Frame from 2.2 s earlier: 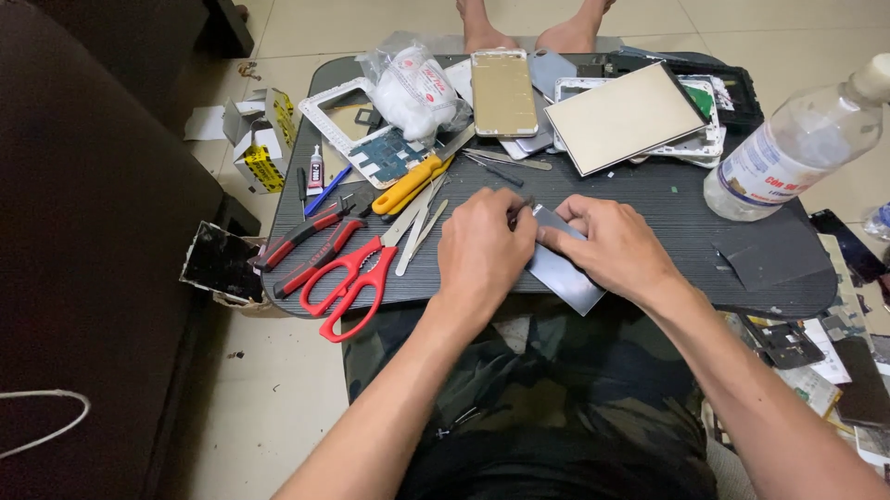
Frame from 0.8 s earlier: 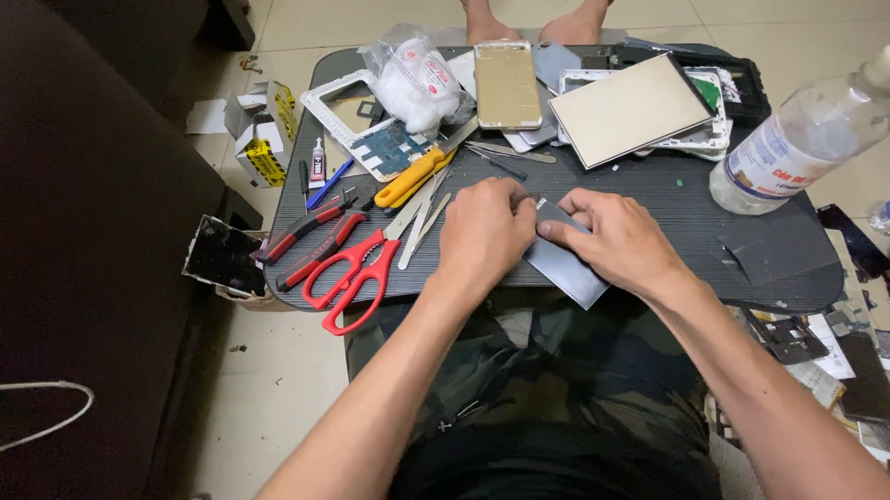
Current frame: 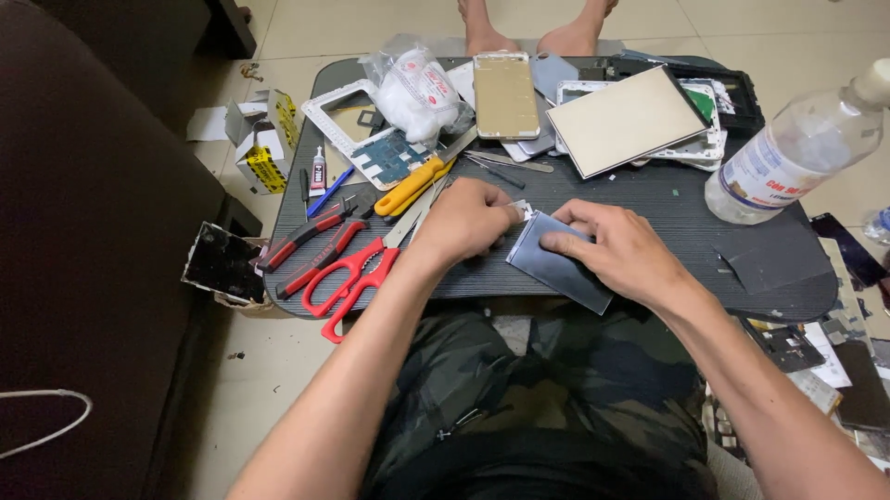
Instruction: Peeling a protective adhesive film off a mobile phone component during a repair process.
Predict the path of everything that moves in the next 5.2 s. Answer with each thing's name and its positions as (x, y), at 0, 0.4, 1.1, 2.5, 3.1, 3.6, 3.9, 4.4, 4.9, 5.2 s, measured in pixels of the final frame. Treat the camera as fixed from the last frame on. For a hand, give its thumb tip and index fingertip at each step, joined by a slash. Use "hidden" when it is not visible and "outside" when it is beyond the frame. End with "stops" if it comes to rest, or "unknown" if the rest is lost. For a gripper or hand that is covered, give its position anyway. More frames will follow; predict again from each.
phone display panel: (560, 261) (562, 261) (562, 262) (560, 262) (558, 262) (565, 263) (563, 265) (566, 265) (576, 265) (579, 264)
left hand: (510, 216)/(514, 221) (515, 220)/(514, 219) (522, 225)/(516, 226) (521, 227)/(514, 228) (510, 220)/(510, 225) (511, 223)/(513, 227) (514, 226)/(511, 232) (518, 224)/(512, 233) (521, 227)/(523, 234) (525, 226)/(526, 234)
right hand: (539, 241)/(549, 241) (544, 242)/(550, 241) (539, 241)/(549, 242) (541, 240)/(552, 242) (544, 244)/(549, 242) (542, 243)/(548, 240) (546, 249)/(550, 241) (545, 248)/(550, 244) (557, 241)/(555, 240) (558, 238)/(555, 237)

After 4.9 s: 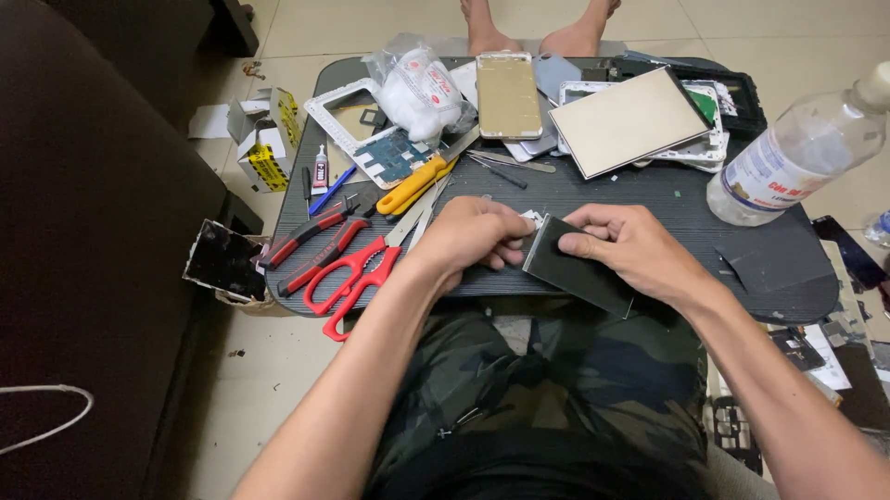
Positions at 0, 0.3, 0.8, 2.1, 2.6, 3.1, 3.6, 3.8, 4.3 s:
phone display panel: (578, 265) (581, 264) (583, 263) (589, 239) (589, 234) (565, 217) (610, 188) stops
double-edge razor blade: (530, 221) (533, 220) (533, 217) (502, 226) stops
flat metal tweezers: (431, 231) (431, 231) (431, 231) (431, 231) (431, 231) (431, 231) (432, 203) (440, 199) (449, 195)
left hand: (524, 227)/(526, 233) (528, 226)/(529, 233) (532, 223)/(533, 234) (506, 226)/(491, 199) (424, 208)/(418, 198) (441, 219)/(433, 209) (504, 242)/(494, 223) (504, 242)/(494, 216) (525, 244)/(505, 204)
right hand: (560, 241)/(558, 240) (561, 238)/(557, 237) (562, 239)/(558, 235) (593, 214)/(594, 204) (604, 201)/(589, 202) (574, 219)/(580, 185) (649, 184)/(639, 174) (664, 178)/(647, 175) (665, 178)/(645, 171)

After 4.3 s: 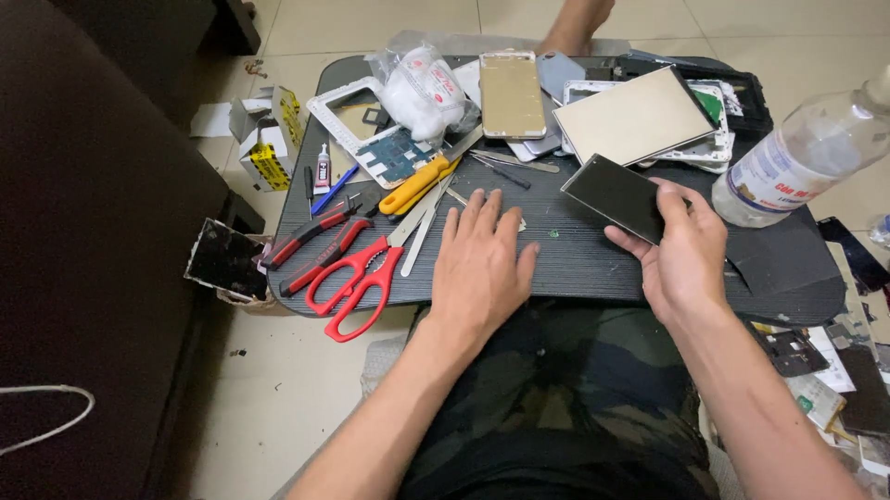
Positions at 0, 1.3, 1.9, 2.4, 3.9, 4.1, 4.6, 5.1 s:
phone display panel: (617, 199) (563, 218) (531, 187) (528, 184) (600, 229) (603, 228) (590, 242) (583, 253)
double-edge razor blade: (517, 224) (517, 224) (517, 224) (517, 224) (521, 234) (523, 255) (505, 257) (525, 224)
slim yellow and black utility cutter: (430, 185) (464, 185) (450, 214) (412, 208) (433, 207) stops
flat metal tweezers: (460, 199) (503, 208) stops
left hand: (532, 249)/(513, 210) (440, 202)/(438, 190) (435, 233)/(440, 239) (400, 239)/(400, 234) (511, 244)/(510, 230) (531, 275)/(513, 256) (527, 265)/(526, 257) (522, 222)/(521, 214)
right hand: (671, 188)/(651, 180) (604, 190)/(594, 191) (550, 170)/(547, 169) (550, 166)/(547, 167) (610, 214)/(632, 202) (612, 212)/(635, 201) (593, 220)/(617, 218) (581, 233)/(585, 219)

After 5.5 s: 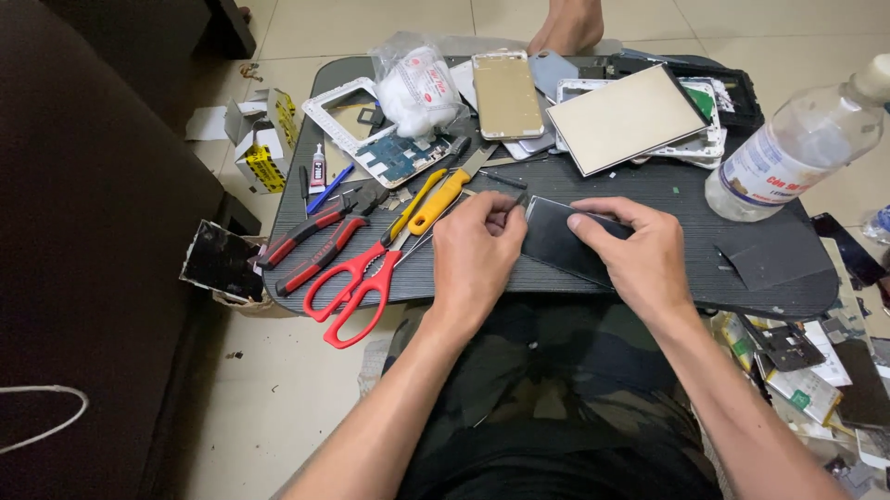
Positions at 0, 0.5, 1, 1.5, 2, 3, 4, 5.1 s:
phone display panel: (578, 242) (576, 242) (578, 243) (581, 242) (581, 242) (579, 244) (555, 244) (562, 244)
right hand: (574, 221)/(574, 206) (573, 223)/(574, 210) (574, 221)/(575, 209) (575, 218)/(580, 208) (578, 219)/(579, 209) (577, 221)/(577, 210) (524, 263)/(560, 212) (530, 263)/(559, 214)

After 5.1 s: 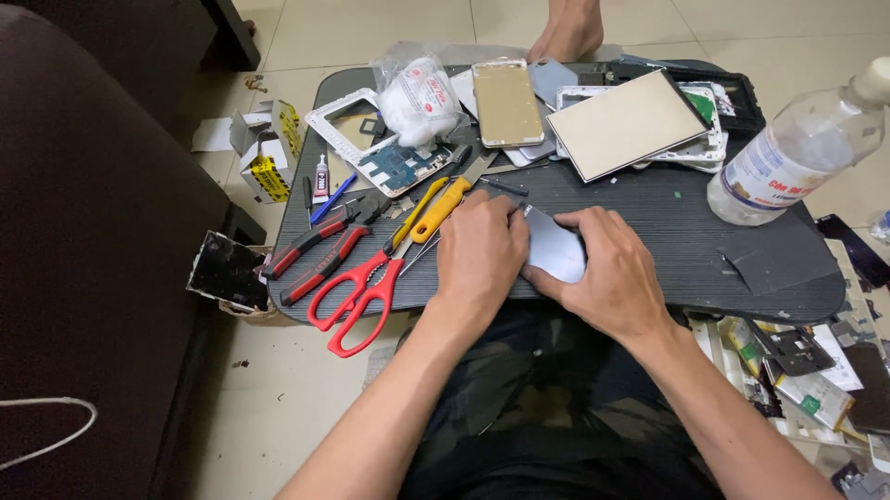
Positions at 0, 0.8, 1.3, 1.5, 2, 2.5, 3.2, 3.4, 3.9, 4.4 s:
double-edge razor blade: (520, 206) (513, 210) (512, 212) (511, 213) (511, 215) stops
left hand: (515, 215)/(512, 215) (508, 217)/(507, 214) (521, 222)/(513, 225) (518, 216)/(512, 222) (508, 219)/(509, 222) (501, 229)/(502, 234) (507, 230)/(510, 232) (505, 231)/(508, 231) (497, 226)/(504, 231) (509, 230)/(510, 224)
right hand: (530, 270)/(559, 221) (528, 285)/(562, 221) (525, 279)/(561, 223) (523, 277)/(563, 225) (524, 289)/(558, 224) (523, 290)/(557, 229) (519, 291)/(560, 231) (523, 288)/(560, 230) (521, 286)/(557, 230) (526, 277)/(566, 223)

